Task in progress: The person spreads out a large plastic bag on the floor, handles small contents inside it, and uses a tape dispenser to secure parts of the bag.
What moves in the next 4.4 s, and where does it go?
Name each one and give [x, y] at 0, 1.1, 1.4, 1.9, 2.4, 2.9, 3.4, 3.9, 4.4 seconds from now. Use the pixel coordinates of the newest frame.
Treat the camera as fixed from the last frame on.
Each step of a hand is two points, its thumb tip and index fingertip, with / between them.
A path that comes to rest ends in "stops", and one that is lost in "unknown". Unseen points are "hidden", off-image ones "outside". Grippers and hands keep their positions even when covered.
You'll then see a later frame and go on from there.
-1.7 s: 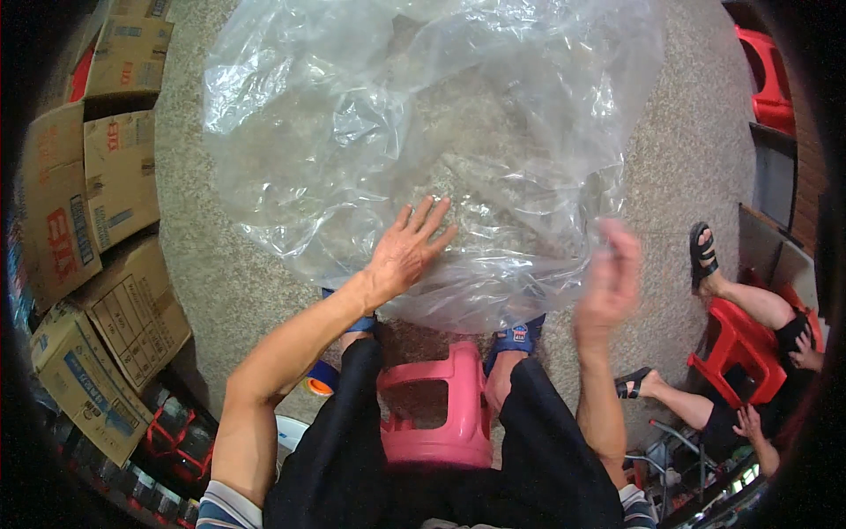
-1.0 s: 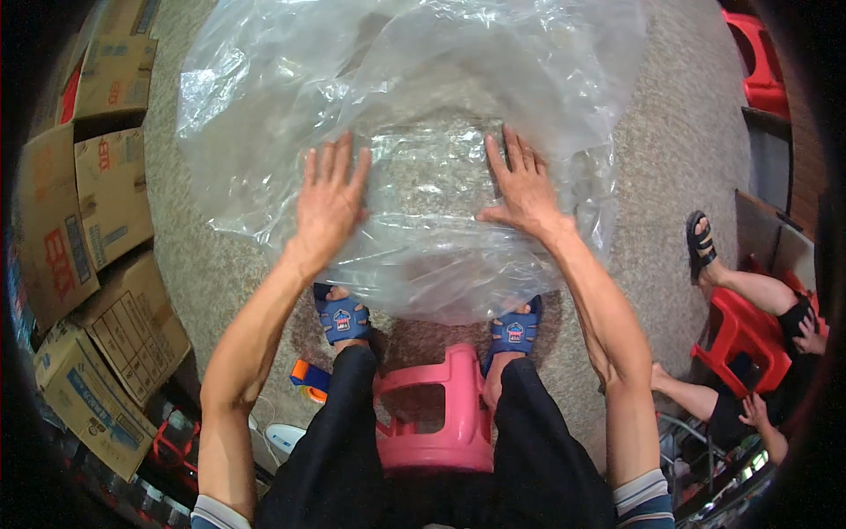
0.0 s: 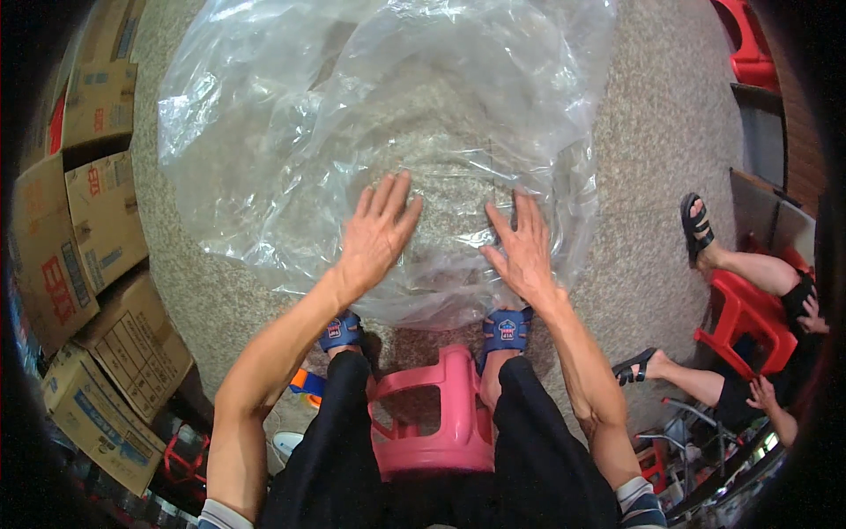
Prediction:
large clear plastic bag: [390, 143] [383, 161] stops
left hand: [406, 233]/[419, 199] [450, 301]/[471, 283] [449, 305]/[471, 287] [451, 312]/[475, 293] [443, 291]/[459, 271] [404, 257]/[402, 212] [415, 276]/[435, 244] [393, 262]/[371, 201] [395, 271]/[393, 216]
right hand: [490, 247]/[493, 206] [471, 221]/[479, 171] [469, 235]/[477, 172] [445, 222]/[427, 196] [451, 222]/[445, 176] [461, 223]/[457, 174] [445, 229]/[434, 183] [447, 235]/[445, 170] [453, 242]/[449, 195]

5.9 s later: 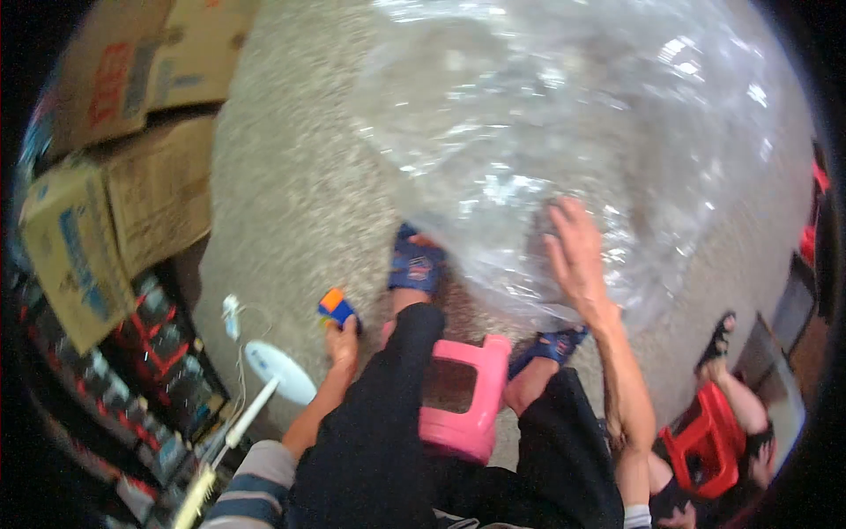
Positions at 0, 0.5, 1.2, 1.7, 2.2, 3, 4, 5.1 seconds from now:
large clear plastic bag: [555, 145] [581, 154] [581, 154] [581, 154] [581, 154] [581, 154] [568, 150] [562, 154]
blue and orange tape dispenser: [338, 311] [407, 251] [487, 270] [485, 281] [476, 284] [449, 269] [361, 255] [361, 255]
left hand: [353, 317]/[345, 320] [385, 274]/[385, 259] [463, 292]/[460, 272] [463, 301]/[456, 283] [455, 305]/[445, 288] [440, 291]/[428, 271] [509, 234]/[536, 210] [534, 191]/[571, 225]
right hand: [552, 244]/[554, 212] [504, 254]/[495, 232] [528, 243]/[510, 239] [520, 255]/[516, 257] [564, 247]/[562, 251] [571, 267]/[577, 264] [629, 281]/[631, 282] [617, 237]/[605, 243]

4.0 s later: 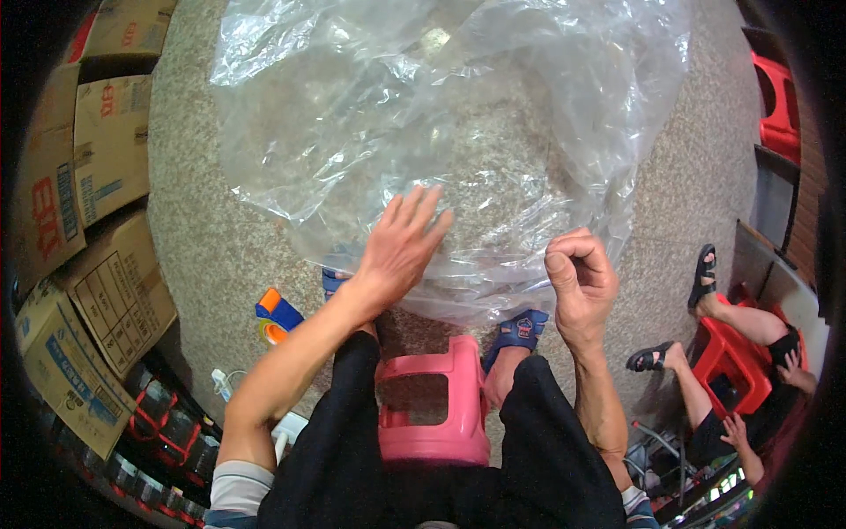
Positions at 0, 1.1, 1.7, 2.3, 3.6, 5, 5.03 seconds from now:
left hand: [419, 242]/[437, 209] [426, 192]/[480, 210] [439, 213]/[484, 235] [448, 223]/[452, 221] [439, 190]/[423, 185] [466, 242]/[472, 190] [469, 242]/[474, 188]
right hand: [546, 255]/[552, 254] [524, 210]/[515, 219] [530, 230]/[512, 237] [521, 205]/[514, 213] [506, 177]/[506, 168] [485, 217]/[496, 170] unknown

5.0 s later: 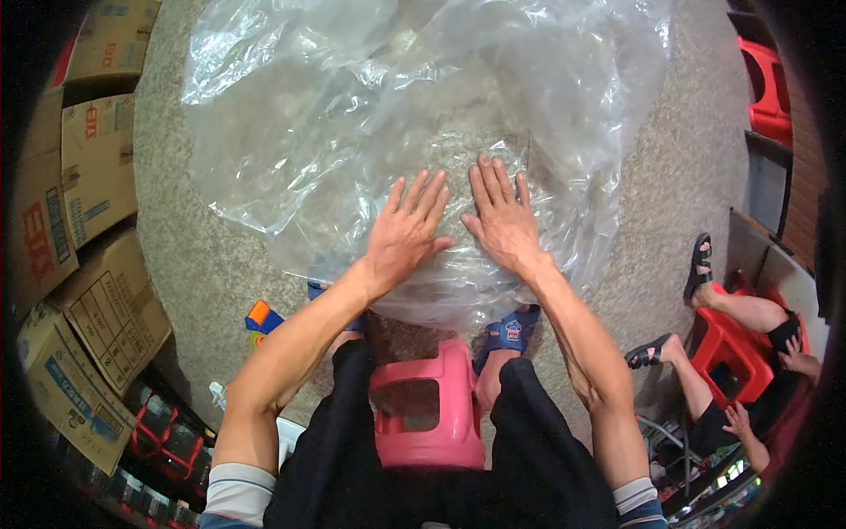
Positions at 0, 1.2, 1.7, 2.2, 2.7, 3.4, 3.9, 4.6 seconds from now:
large clear plastic bag: [423, 145] [419, 120] [423, 121] [419, 123] [419, 129] stops
left hand: [448, 245]/[449, 191] [413, 138]/[421, 96] [418, 200]/[434, 152] [432, 197]/[448, 158] [429, 171]/[447, 141] [429, 186]/[445, 156] [441, 183]/[452, 152] [432, 201]/[451, 165]

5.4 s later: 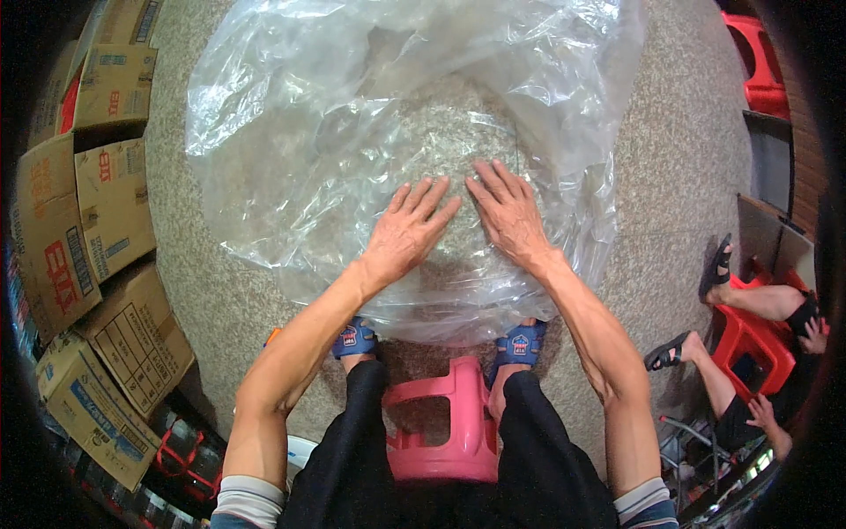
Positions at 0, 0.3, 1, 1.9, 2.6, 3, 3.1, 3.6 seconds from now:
blue and orange tape dispenser: [274, 337] [274, 337] [274, 337] [287, 353] [304, 359] [377, 324] [379, 322] [384, 327]
left hand: [436, 226]/[449, 195] [415, 198]/[421, 159] [420, 266]/[444, 227] [302, 364]/[292, 365] [285, 370]/[296, 364] [362, 343]/[358, 333] [367, 342]/[363, 331] [379, 347]/[372, 338]
right hand: [486, 211]/[472, 178] [487, 234]/[473, 201] [478, 188]/[469, 159] [472, 223]/[457, 198] [418, 258]/[402, 249] [421, 269]/[400, 275] [418, 275]/[401, 282] [417, 285]/[416, 286]

